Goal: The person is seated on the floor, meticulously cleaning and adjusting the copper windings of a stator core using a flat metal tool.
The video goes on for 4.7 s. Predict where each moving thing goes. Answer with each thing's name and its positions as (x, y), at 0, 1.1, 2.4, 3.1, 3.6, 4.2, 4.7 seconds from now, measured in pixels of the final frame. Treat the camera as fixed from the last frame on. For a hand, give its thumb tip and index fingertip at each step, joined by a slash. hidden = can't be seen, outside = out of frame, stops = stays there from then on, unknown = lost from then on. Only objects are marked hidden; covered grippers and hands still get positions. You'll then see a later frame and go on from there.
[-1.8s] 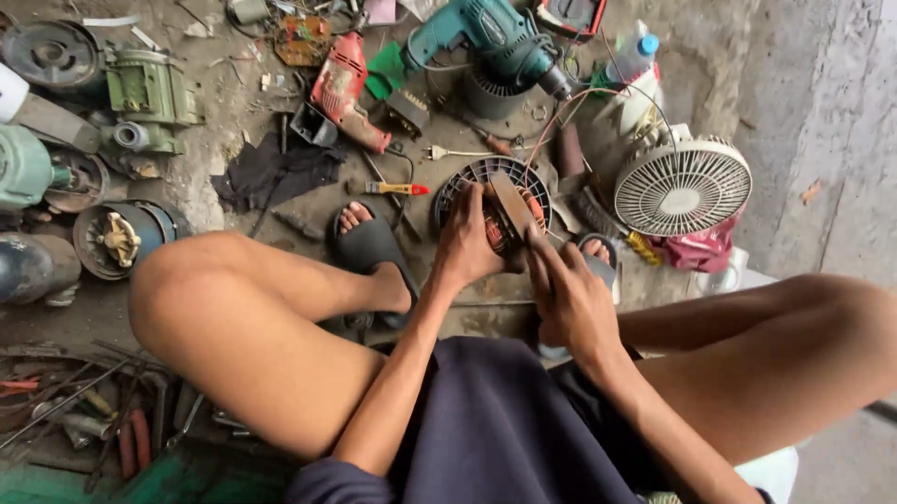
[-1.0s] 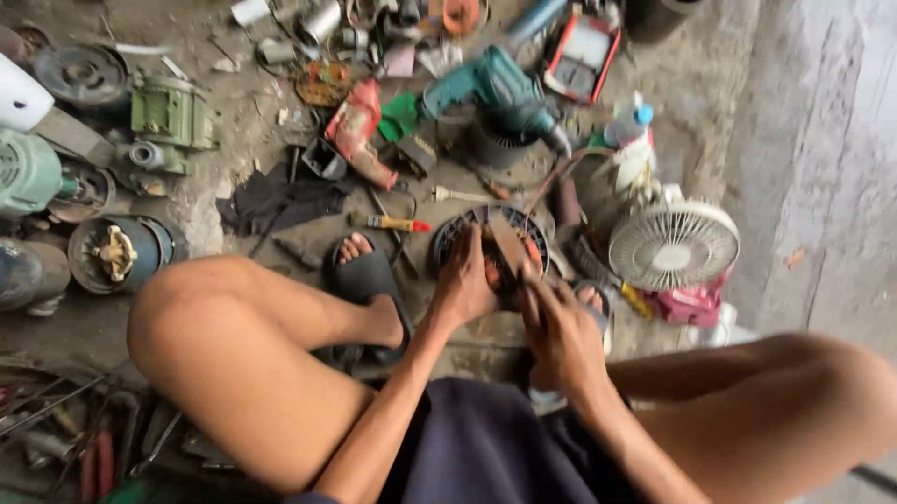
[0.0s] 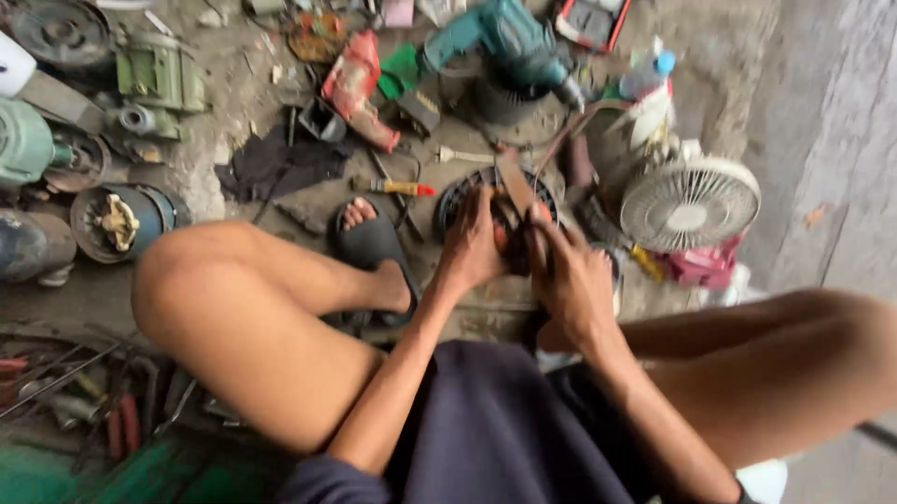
flat metal file: (527, 207) (536, 259) (544, 253) (542, 238) (537, 239) (551, 280) (526, 201)
left hand: (526, 262)/(497, 194) (526, 272)/(495, 181) (524, 263)/(501, 183) (526, 259)/(502, 182) (522, 255)/(502, 182) (536, 268)/(511, 186) (518, 246)/(501, 180)
right hand: (537, 253)/(536, 227) (536, 296)/(532, 250) (542, 286)/(537, 254) (543, 271)/(547, 239) (536, 271)/(537, 240) (549, 303)/(548, 267) (535, 247)/(536, 216)

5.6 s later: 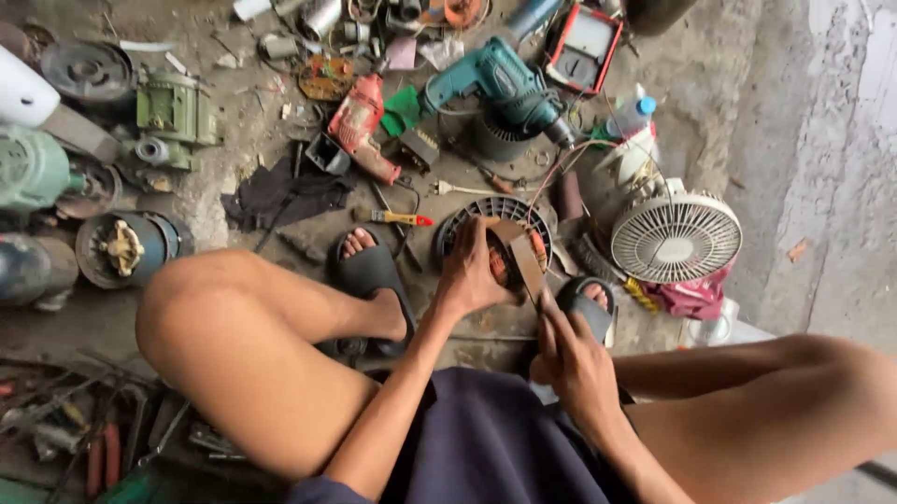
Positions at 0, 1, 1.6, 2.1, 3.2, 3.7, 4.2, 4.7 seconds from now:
flat metal file: (540, 291) (538, 278) (530, 288) (514, 237) (520, 273) (514, 267) (528, 273) (512, 242)
left hand: (517, 287)/(498, 223) (518, 285)/(493, 212) (513, 288)/(492, 213) (499, 283)/(490, 223) (513, 292)/(484, 231) stops
right hand: (543, 321)/(546, 289) (540, 312)/(538, 289) (533, 315)/(527, 290) (522, 281)/(527, 258) (526, 307)/(522, 276) (519, 303)/(518, 275) (530, 299)/(533, 275) (524, 293)/(521, 275)

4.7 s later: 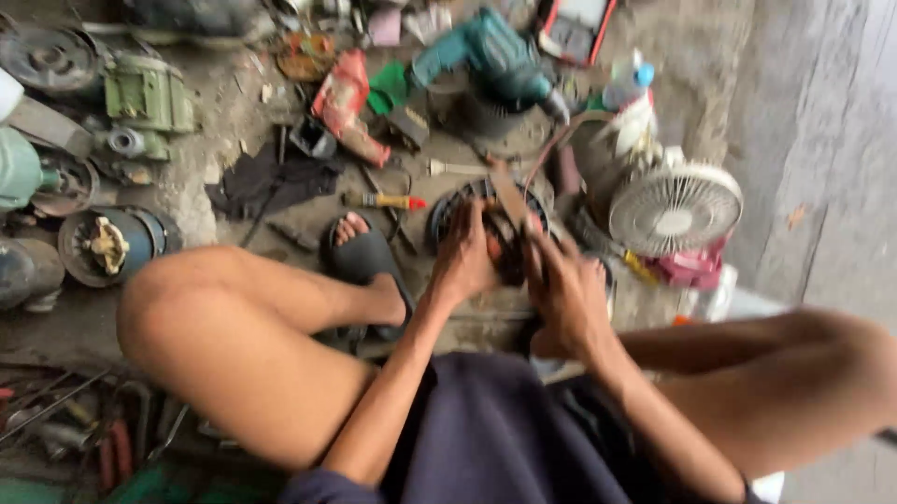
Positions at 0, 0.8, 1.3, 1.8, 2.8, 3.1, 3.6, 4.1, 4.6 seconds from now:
flat metal file: (519, 217) (544, 252) (619, 147) (560, 177) (674, 167) (669, 150) (648, 156) stops
copper-wound stator core: (510, 244) (518, 229) (514, 232) (520, 229) (519, 226) (523, 217) (521, 217) (519, 215) (517, 201)
left hand: (513, 271)/(492, 204) (528, 270)/(501, 194) (527, 275)/(505, 190) (526, 267)/(522, 189) (547, 268)/(520, 183) (551, 264)/(520, 177) (551, 265)/(520, 178) (544, 256)/(515, 172) (542, 237)/(513, 163)
right hand: (531, 271)/(528, 251) (554, 297)/(545, 263) (598, 176)/(606, 164) (512, 240)/(564, 203) (637, 172)/(649, 190) (635, 165)/(641, 181) (624, 168)/(628, 184) (628, 172)/(631, 187) (633, 179)/(632, 185)

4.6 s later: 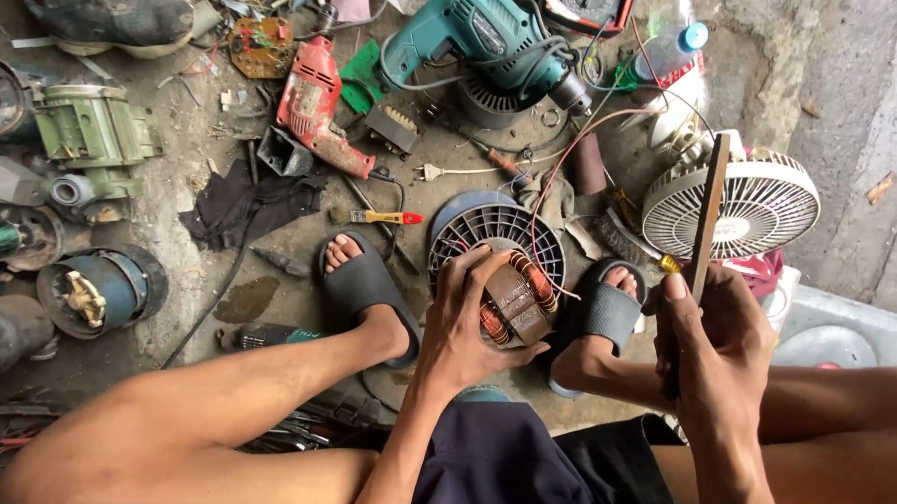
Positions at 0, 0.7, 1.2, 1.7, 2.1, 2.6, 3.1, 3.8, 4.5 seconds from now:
flat metal file: (701, 252) (734, 285) (795, 319) (817, 344) (765, 330) (682, 310) (612, 312) (623, 297) (617, 298)
copper-wound stator core: (514, 300) (530, 324) (562, 497) outside (566, 411) (524, 315) (510, 320) (506, 316) (507, 312)
left hand: (550, 345)/(508, 251) (561, 359)/(506, 269) outside/(547, 430) outside (606, 461)/(554, 341) (554, 374)/(509, 261) (544, 355)/(495, 261) (533, 349)/(494, 262) (516, 335)/(491, 259)
right hand: (677, 283)/(675, 283) (705, 312)/(701, 315) (768, 339)/(754, 343) (784, 363)/(769, 359) (739, 348)/(727, 343) (658, 335)/(667, 333) (603, 337)/(618, 324) (614, 328)/(628, 314) (608, 329)/(624, 316)

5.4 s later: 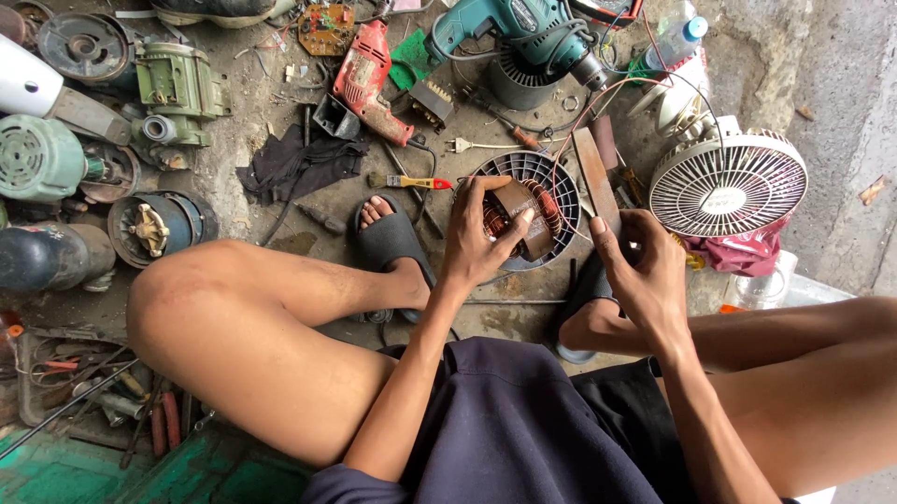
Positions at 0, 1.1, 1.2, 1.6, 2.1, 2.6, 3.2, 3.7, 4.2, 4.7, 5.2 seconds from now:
flat metal file: (604, 203) (599, 209) (599, 209) (553, 243) (542, 262) (519, 200) (561, 252) (567, 250) (566, 244) (549, 252) (529, 257)
left hand: (530, 219)/(509, 180) (529, 203)/(497, 173) (538, 228)/(510, 179) (553, 275)/(499, 177) (538, 271)/(494, 188) (521, 264)/(499, 188) (546, 273)/(503, 177) (542, 274)/(508, 175) (546, 274)/(507, 174) (554, 272)/(502, 173) (543, 268)/(505, 179)
right hand: (596, 223)/(610, 223) (588, 229)/(604, 225) (587, 233)/(603, 226) (551, 272)/(557, 235) (548, 298)/(547, 255) (530, 250)/(527, 213) (575, 259)/(554, 234) (588, 260)/(555, 232) (591, 256)/(556, 241) (559, 274)/(562, 231) (547, 301)/(526, 244)

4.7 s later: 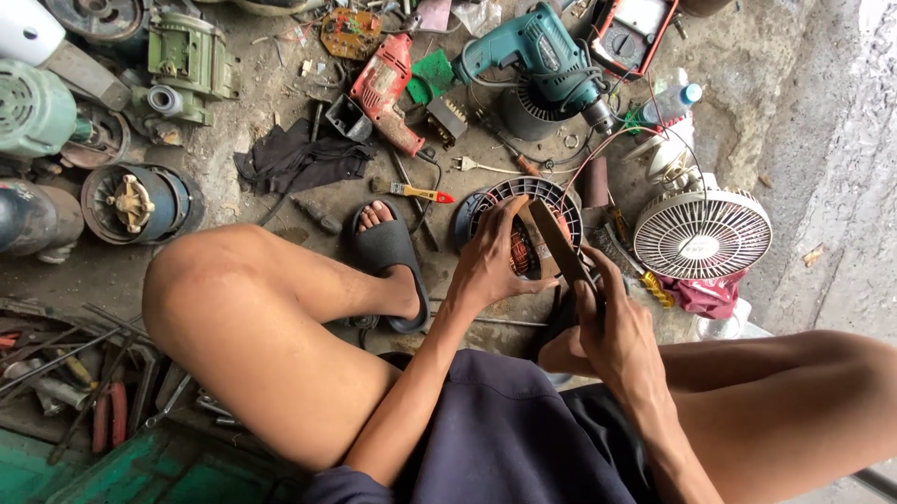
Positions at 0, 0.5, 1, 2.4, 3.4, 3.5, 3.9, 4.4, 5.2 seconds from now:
flat metal file: (570, 266) (552, 269) (545, 232) (554, 264) (538, 233) (540, 234) (582, 201) (675, 213) (662, 222)
left hand: (564, 287)/(522, 191) (548, 285)/(523, 197) (543, 281)/(520, 199) (530, 277)/(524, 203) (522, 285)/(513, 214) (529, 286)/(514, 211) (557, 289)/(529, 202) (557, 229)/(536, 201) (525, 206)/(529, 201)
right hand: (580, 287)/(583, 249) (565, 312)/(553, 256) (558, 289)/(559, 237) (566, 324)/(558, 261) (559, 293)/(546, 243) (551, 288)/(541, 237) (585, 246)/(577, 209) (689, 231)/(682, 215) (674, 231)/(669, 220)

